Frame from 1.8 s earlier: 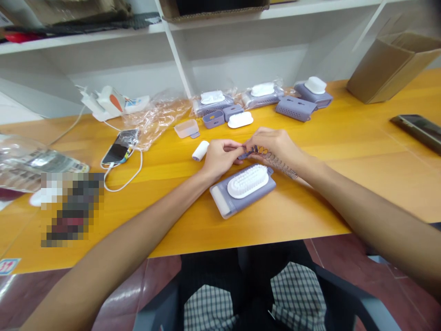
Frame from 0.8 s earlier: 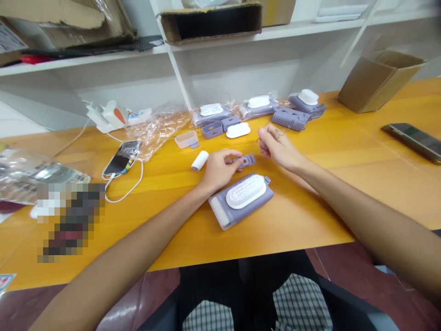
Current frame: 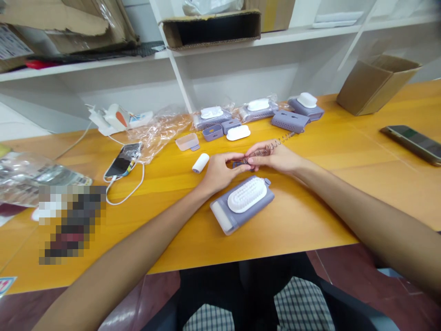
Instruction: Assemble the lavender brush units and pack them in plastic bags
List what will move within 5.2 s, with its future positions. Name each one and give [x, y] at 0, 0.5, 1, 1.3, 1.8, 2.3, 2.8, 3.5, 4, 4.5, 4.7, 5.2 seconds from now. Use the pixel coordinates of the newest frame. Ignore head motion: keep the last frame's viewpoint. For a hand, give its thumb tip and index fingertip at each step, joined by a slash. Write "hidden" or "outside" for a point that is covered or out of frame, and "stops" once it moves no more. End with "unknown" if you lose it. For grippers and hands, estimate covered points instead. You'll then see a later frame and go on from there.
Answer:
metal coil spring: [271, 145] [271, 145] [271, 144] [270, 146] [271, 144] [270, 145] [269, 147] [270, 154] [272, 152] [273, 151] [273, 151] [270, 155]
left hand: [252, 167]/[250, 158] [250, 165]/[247, 158] [250, 166]/[246, 158] [249, 164]/[244, 159] [247, 165]/[245, 160] [245, 164]/[245, 163] [244, 167]/[245, 165] [244, 166]/[244, 164] [246, 167]/[246, 161] [246, 165]/[249, 161] [242, 166]/[247, 160] [241, 166]/[245, 162]

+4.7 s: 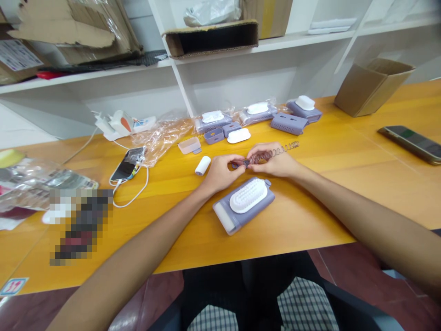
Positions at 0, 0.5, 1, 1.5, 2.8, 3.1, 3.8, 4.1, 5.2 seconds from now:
metal coil spring: [273, 153] [270, 157] [272, 157] [268, 159] [268, 160] [266, 163] [269, 166] [271, 166] [268, 157]

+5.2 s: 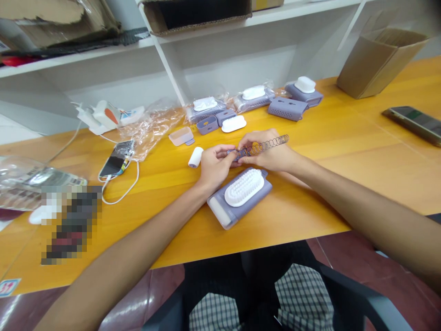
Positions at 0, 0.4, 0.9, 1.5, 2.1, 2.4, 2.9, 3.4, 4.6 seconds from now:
metal coil spring: [264, 145] [262, 152] [261, 151] [262, 155] [265, 151] [265, 149] [259, 142] [264, 141] [259, 143]

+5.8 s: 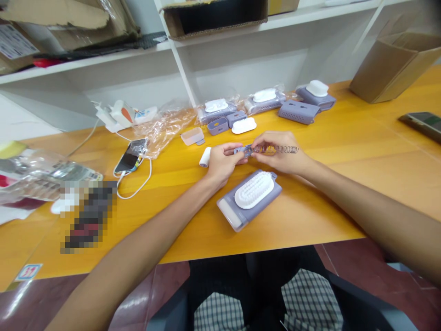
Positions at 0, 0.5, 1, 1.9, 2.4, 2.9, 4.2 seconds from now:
metal coil spring: [273, 149] [270, 148] [268, 155] [271, 160] [271, 163] [271, 153] [273, 150]
left hand: [248, 152]/[244, 147] [248, 152]/[245, 146] [247, 154]/[246, 147] [253, 160]/[250, 148] stops

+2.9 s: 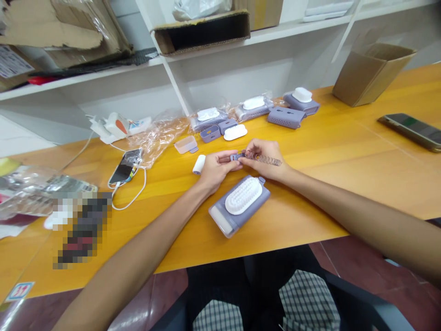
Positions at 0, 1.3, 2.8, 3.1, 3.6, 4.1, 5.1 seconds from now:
metal coil spring: [261, 158] [263, 156] [258, 169] [263, 154] [260, 153] [254, 158] [234, 144]
right hand: [239, 160]/[247, 158] [241, 160]/[247, 155] [241, 164]/[247, 161] [241, 160]/[246, 155] [240, 158]/[242, 155] [242, 163]/[235, 155] [244, 166]/[237, 153]

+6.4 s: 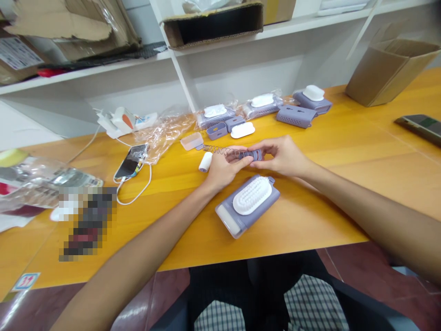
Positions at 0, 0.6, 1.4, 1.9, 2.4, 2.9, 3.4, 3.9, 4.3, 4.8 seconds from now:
metal coil spring: [225, 152] [228, 154] [233, 162] [232, 163] [233, 163] [233, 166] [235, 170] [234, 168] [229, 164] [229, 161]
left hand: [253, 159]/[249, 151] [253, 159]/[250, 151] [252, 163]/[253, 155] [254, 165]/[255, 157] [255, 165]/[256, 158] [255, 165]/[257, 158] [257, 169]/[262, 163] [258, 169]/[259, 161] [252, 164]/[252, 152] [249, 160]/[249, 152]
right hand: [249, 167]/[247, 154] [253, 167]/[251, 151] [257, 168]/[252, 154] [261, 167]/[252, 155] [263, 165]/[253, 154] [263, 165]/[253, 155] [268, 165]/[255, 159] [267, 166]/[255, 158] [256, 170]/[253, 154] [252, 171]/[250, 153]

